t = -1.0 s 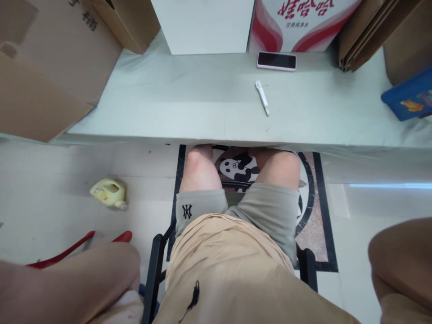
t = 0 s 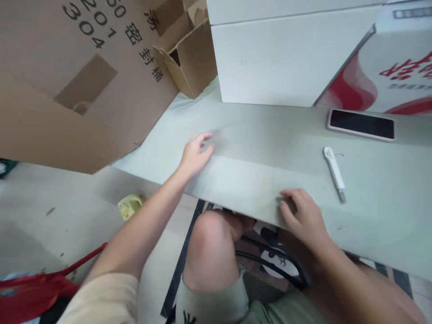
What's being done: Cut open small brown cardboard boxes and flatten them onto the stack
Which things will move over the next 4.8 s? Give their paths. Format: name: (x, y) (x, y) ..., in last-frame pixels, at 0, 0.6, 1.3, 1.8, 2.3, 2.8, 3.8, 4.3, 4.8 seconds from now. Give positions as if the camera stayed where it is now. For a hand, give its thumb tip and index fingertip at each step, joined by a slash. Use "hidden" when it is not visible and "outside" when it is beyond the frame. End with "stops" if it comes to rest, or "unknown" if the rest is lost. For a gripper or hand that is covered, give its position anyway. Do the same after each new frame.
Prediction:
small brown cardboard box: (191, 59) (194, 63) (275, 155) (297, 164) (285, 155) (294, 166) (284, 172) (288, 135) (306, 154)
left hand: (211, 145)/(214, 137) (194, 76)/(193, 70) (357, 232)/(353, 225) (275, 144)/(253, 154) (245, 111)/(236, 96) (257, 128)/(238, 106) (254, 138)/(262, 133) unknown
right hand: (282, 201)/(280, 196) (272, 199)/(270, 196) (304, 212)/(311, 189) (326, 196)/(342, 175) unknown

